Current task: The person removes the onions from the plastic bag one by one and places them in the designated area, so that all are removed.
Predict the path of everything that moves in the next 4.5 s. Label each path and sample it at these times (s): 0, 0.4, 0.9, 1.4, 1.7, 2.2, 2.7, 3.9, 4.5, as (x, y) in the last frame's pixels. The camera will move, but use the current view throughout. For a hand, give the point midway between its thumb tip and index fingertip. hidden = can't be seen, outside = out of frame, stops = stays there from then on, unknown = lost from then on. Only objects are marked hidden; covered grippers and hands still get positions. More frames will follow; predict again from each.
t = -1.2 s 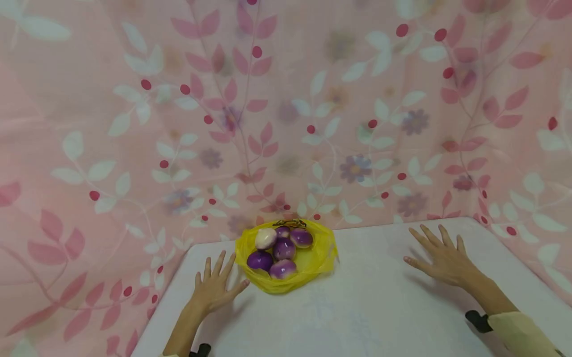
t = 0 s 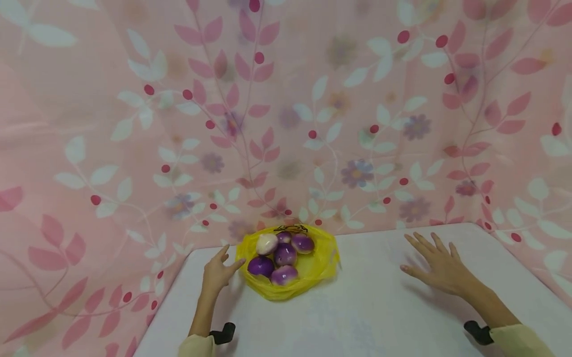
right hand: (404, 252) (399, 251) (388, 251) (369, 248) (347, 249) (312, 261) (291, 271) (281, 280) (288, 270)

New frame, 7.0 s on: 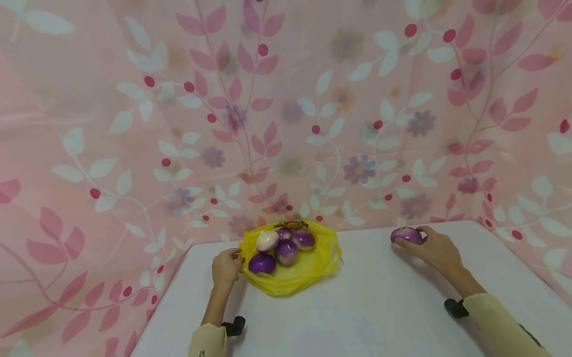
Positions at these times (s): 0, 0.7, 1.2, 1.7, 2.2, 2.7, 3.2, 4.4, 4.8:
right hand: (407, 239) (411, 240) (407, 239) (372, 240) (337, 237) (308, 238) (286, 237) (265, 241) (263, 244)

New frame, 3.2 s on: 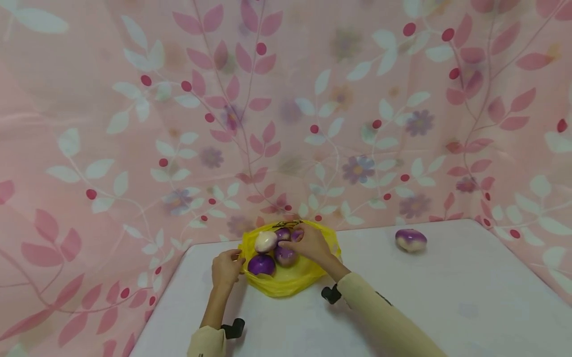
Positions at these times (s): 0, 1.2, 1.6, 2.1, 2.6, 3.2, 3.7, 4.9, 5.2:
white onion: (265, 241) (265, 240) (264, 242) (270, 241) (280, 240) (304, 235) (338, 230) (414, 230) (428, 229)
right hand: (285, 238) (264, 241) (262, 245) (268, 243) (278, 240) (303, 234) (338, 230) (419, 229) (433, 228)

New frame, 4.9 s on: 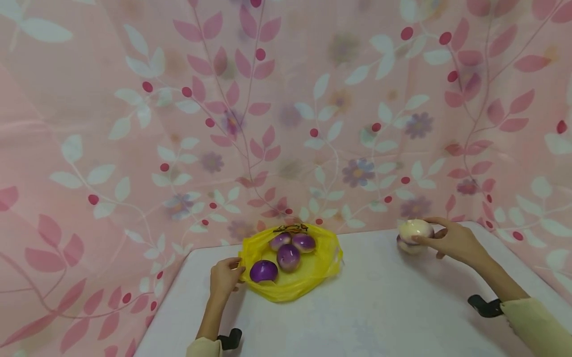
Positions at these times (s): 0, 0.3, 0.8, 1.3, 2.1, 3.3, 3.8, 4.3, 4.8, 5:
white onion: (416, 232) (429, 231) (442, 234) (446, 243) (442, 247) (448, 251) stops
right hand: (420, 231) (434, 230) (448, 233) (454, 241) (455, 242) (454, 244) (428, 245) (393, 246) (360, 249) (349, 249)

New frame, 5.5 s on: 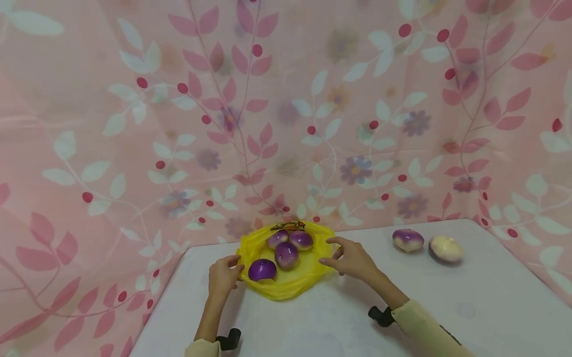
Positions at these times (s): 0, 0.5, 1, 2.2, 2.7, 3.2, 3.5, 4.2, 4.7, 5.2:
dark purple onion: (262, 271) (262, 271) (262, 271) (261, 270) (260, 271) (262, 270) (266, 268) (290, 258) (312, 255) (342, 246)
right hand: (323, 253) (304, 257) (284, 261) (262, 267) (261, 271) (261, 270) (266, 265) (290, 255) (312, 253) (341, 243)

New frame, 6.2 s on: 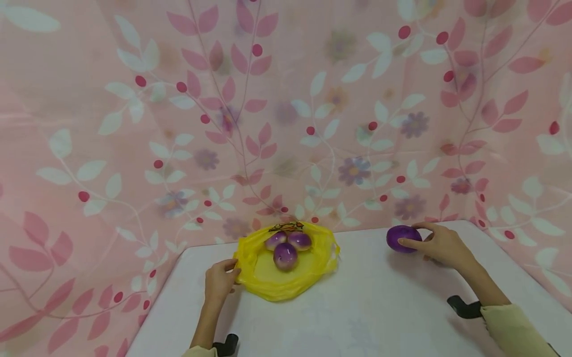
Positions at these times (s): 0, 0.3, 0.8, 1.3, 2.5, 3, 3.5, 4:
dark purple onion: (404, 239) (423, 235) (450, 231) (470, 234) (473, 248) (475, 251) (476, 253) (473, 258)
right hand: (406, 237) (427, 232) (459, 227) (481, 230) (484, 244) unknown

